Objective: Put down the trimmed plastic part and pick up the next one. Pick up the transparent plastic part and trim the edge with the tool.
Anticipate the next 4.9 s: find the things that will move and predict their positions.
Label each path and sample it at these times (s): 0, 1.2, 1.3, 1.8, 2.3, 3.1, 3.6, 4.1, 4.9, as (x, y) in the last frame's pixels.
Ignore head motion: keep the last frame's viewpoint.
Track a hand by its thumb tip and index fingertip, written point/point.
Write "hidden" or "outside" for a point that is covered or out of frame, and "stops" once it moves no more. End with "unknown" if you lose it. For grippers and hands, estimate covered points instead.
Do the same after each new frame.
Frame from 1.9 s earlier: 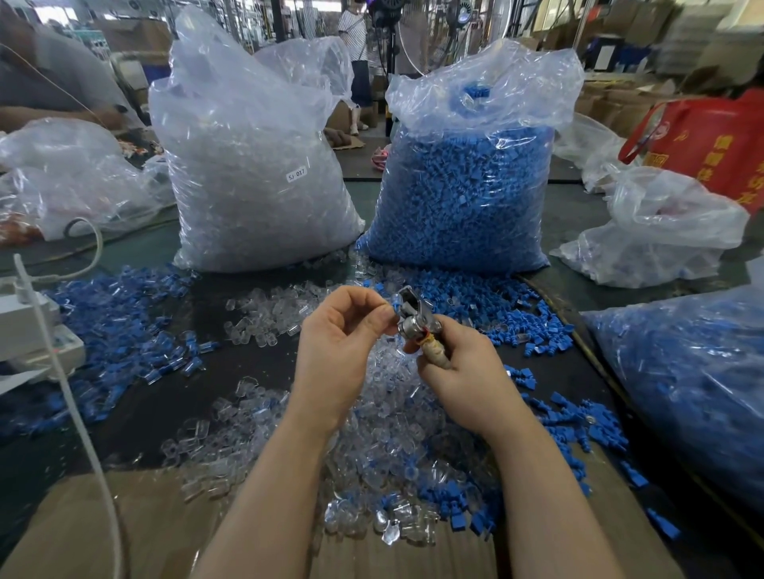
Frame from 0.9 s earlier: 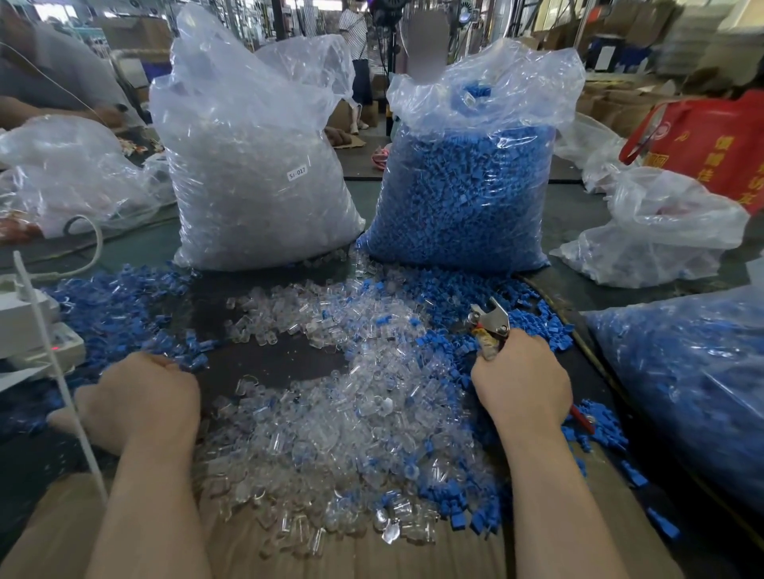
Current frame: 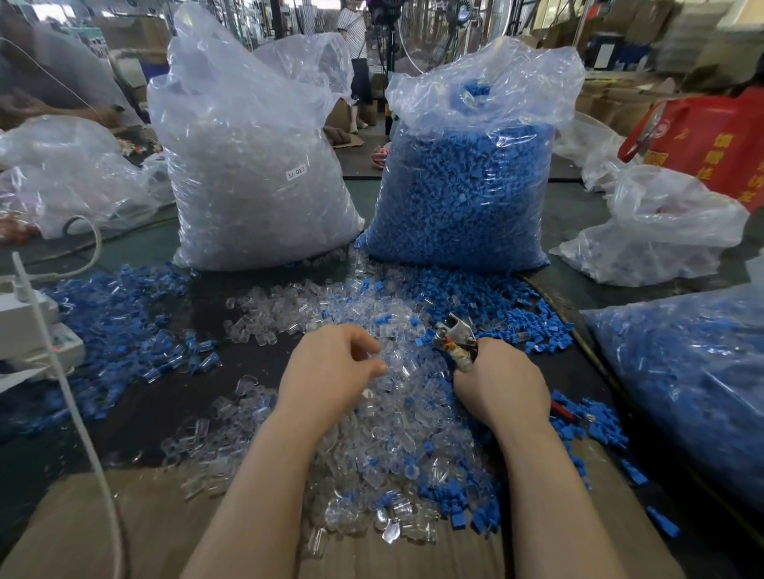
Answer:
metal cutting pliers with taped handle: (458, 344) (454, 315) (456, 310) (458, 306) (440, 311) (454, 308) (453, 308) (452, 310) (432, 329)
small clear plastic part with blue insert: hidden (397, 329) (394, 322) (405, 316) (415, 328) (411, 320) (420, 316) (412, 315) (406, 311)
left hand: (388, 358)/(380, 348) (406, 333)/(389, 326) (397, 326)/(390, 319) (401, 323)/(402, 314) (421, 341)/(431, 321) (411, 325)/(400, 319) (421, 320)/(419, 314) (407, 318)/(404, 312) (403, 316)/(404, 308)
right hand: (462, 360)/(474, 368) (444, 333)/(454, 323) (445, 330)/(451, 323) (443, 328)/(454, 330) (424, 337)/(415, 321) (422, 316)/(430, 319) (427, 315)/(430, 323) (429, 326)/(428, 326) (423, 355)/(414, 342)

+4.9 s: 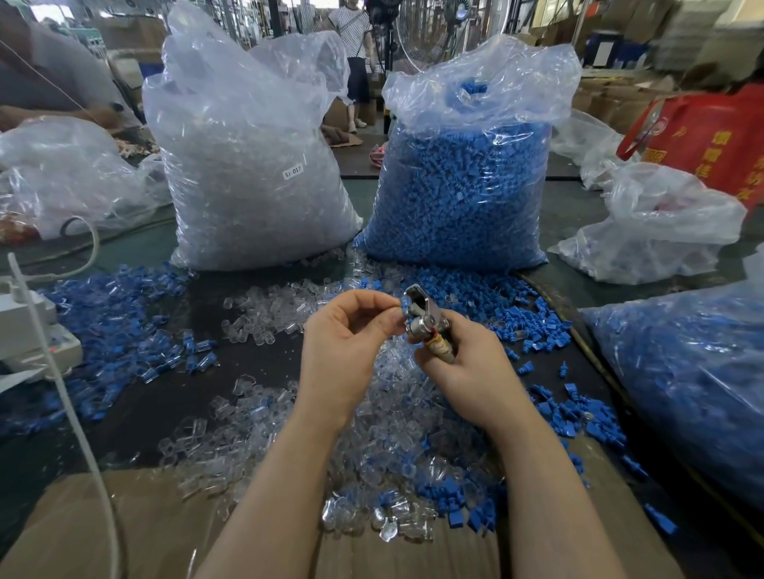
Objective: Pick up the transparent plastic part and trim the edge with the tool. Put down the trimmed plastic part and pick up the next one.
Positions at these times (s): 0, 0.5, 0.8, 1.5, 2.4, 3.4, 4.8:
metal cutting pliers with taped handle: (430, 327) (431, 327) (430, 326) (430, 328) (432, 328) (426, 317) (446, 324)
small clear plastic part with blue insert: (403, 309) (405, 308) (404, 306) (402, 305) (219, 357) stops
left hand: (401, 314)/(402, 306) (401, 313)/(402, 306) (401, 311)/(402, 304) (398, 311)/(399, 304) (186, 359)/(179, 355) (392, 311)/(379, 319) (385, 373)/(380, 362)
right hand: (420, 353)/(412, 340) (431, 356)/(420, 344) (425, 357)/(415, 340) (429, 353)/(419, 344) (427, 352)/(433, 350) (441, 349)/(447, 331) (458, 353)/(466, 352)

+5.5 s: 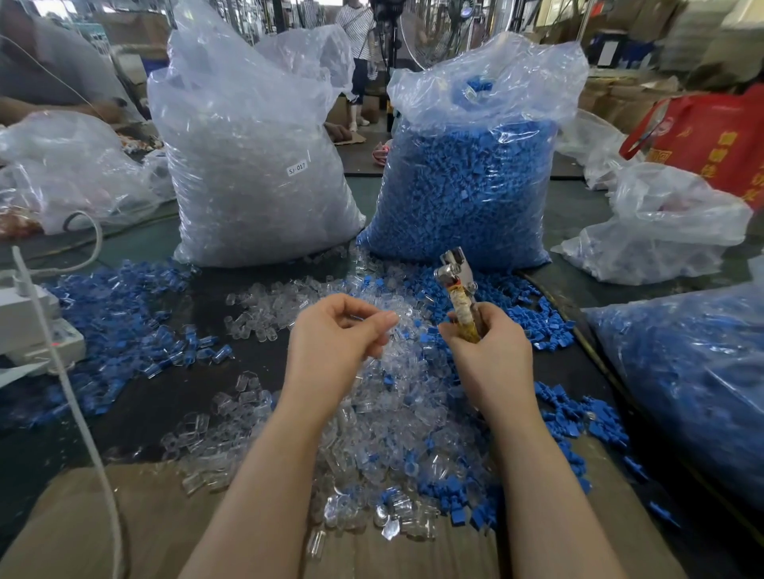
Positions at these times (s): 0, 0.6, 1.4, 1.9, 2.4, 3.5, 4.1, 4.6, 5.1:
metal cutting pliers with taped handle: (460, 296) (454, 283) (445, 285) (439, 287) (422, 320) (436, 312) (449, 311) (465, 322) (459, 331)
small clear plastic part with blue insert: (394, 315) (407, 320) (417, 311) (410, 310) (385, 290) (299, 303) hidden hidden hidden
left hand: (396, 314)/(379, 317) (408, 324)/(402, 320) (416, 317)/(412, 310) (407, 311)/(401, 307) (382, 299)/(380, 292) (302, 306)/(297, 299) (227, 334)/(224, 334) (229, 353)/(196, 338) (375, 351)/(362, 335)
right hand: (443, 319)/(452, 320) (431, 313)/(436, 320) (421, 309)/(427, 319) (420, 320)/(415, 320) (411, 360)/(411, 347) (433, 348)/(437, 346) (448, 344)/(454, 343) (470, 354)/(480, 354) (472, 361)/(486, 344)

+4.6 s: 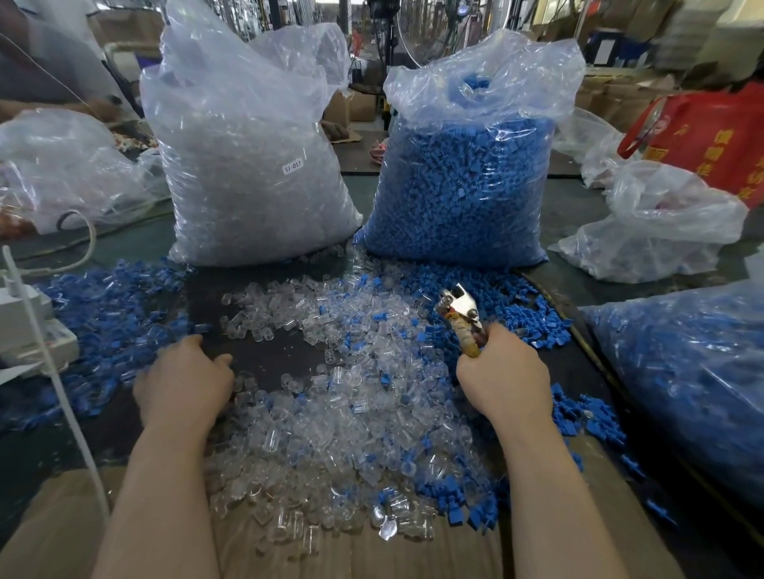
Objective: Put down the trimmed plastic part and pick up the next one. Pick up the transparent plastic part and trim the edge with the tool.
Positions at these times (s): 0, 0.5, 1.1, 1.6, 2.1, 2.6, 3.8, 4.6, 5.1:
metal cutting pliers with taped handle: (463, 321) (457, 330) (450, 335) (448, 329) (453, 306) (434, 312) (446, 291) (438, 293) (437, 296)
small clear plastic part with blue insert: hidden hidden hidden (376, 353) (388, 336) (422, 327) (396, 311) (411, 316) (415, 318)
left hand: (225, 353)/(192, 338) (372, 351)/(359, 334) (353, 360)/(353, 355) (372, 350)/(376, 352) (391, 331)/(387, 337) (417, 329)/(420, 325) (394, 315)/(392, 309) (406, 323)/(404, 314) (412, 324)/(416, 311)
right hand: (468, 353)/(477, 353) (469, 360)/(484, 343) (460, 358)/(471, 352) (464, 355)/(472, 355) (435, 330)/(449, 344) (418, 340)/(434, 346) (420, 317)/(431, 331) (416, 319)/(428, 329) (415, 320)/(421, 326)

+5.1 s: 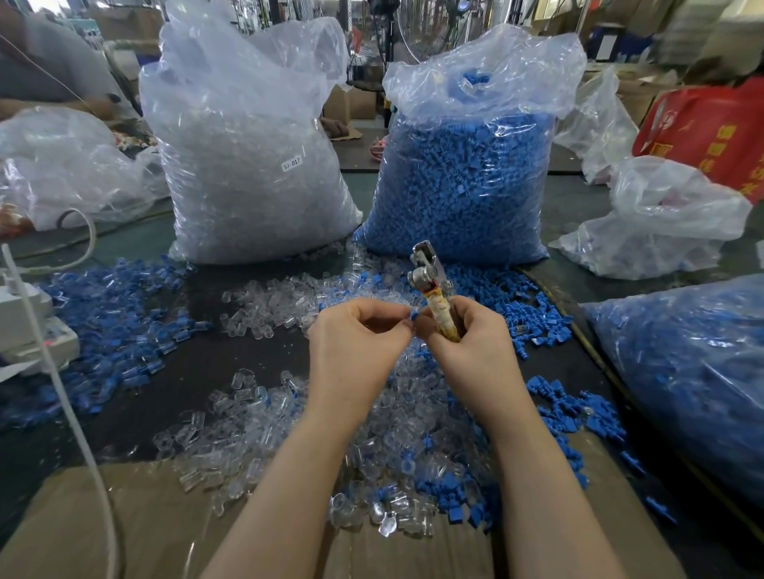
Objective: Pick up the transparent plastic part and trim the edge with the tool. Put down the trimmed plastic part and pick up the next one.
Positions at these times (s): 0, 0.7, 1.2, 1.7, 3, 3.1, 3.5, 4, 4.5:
metal cutting pliers with taped handle: (434, 293) (424, 318) (421, 322) (418, 323) (421, 320) (435, 313) (463, 315) (460, 329) (478, 321)
small clear plastic part with blue insert: (413, 315) (385, 295) (388, 295) (388, 296) (353, 295) (286, 303) hidden hidden hidden
left hand: (410, 321)/(413, 308) (382, 303)/(378, 295) (384, 304)/(382, 296) (383, 305)/(381, 297) (348, 304)/(346, 294) (283, 308)/(282, 299) (165, 362)/(170, 352) (323, 344)/(309, 337) (331, 340)/(295, 327)
right hand: (413, 317)/(419, 323) (416, 356)/(410, 343) (419, 363)/(409, 352) (426, 365)/(414, 361) (427, 358)/(423, 351) (434, 347)/(435, 345) (468, 343)/(476, 346) (467, 356)/(483, 355) (482, 350)/(505, 341)

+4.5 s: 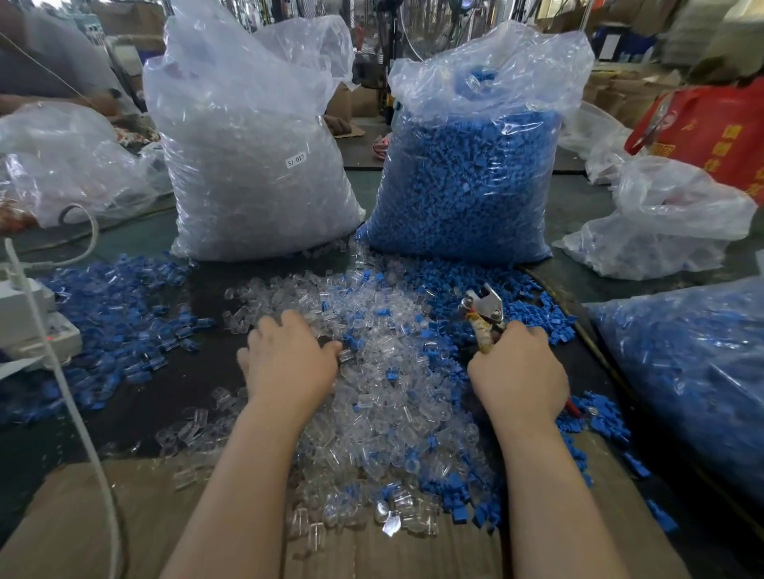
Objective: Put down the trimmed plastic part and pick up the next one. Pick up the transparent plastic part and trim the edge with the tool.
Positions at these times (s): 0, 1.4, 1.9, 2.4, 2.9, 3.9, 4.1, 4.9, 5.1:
metal cutting pliers with taped handle: (482, 320) (450, 316) (440, 326) (447, 292) (439, 296) (465, 284) (464, 284) (442, 303) (432, 312)
small clear plastic part with blue insert: hidden (356, 337) (379, 322) (417, 312) (419, 309) (427, 303) (428, 297) (403, 293) (402, 291)
left hand: (335, 337)/(299, 325) (357, 341)/(353, 336) (382, 323)/(372, 327) (415, 306)/(401, 312) (415, 309)/(407, 313) (425, 309)/(421, 308) (425, 306)/(421, 303) (398, 297)/(400, 297) (397, 295)/(398, 294)
right hand: (487, 349)/(510, 341) (454, 336)/(456, 341) (440, 344)/(451, 349) (419, 323)/(426, 319) (413, 318)/(413, 313) (431, 303)/(437, 301) (429, 304)/(437, 305) (423, 338)/(420, 326) (420, 349)/(413, 333)

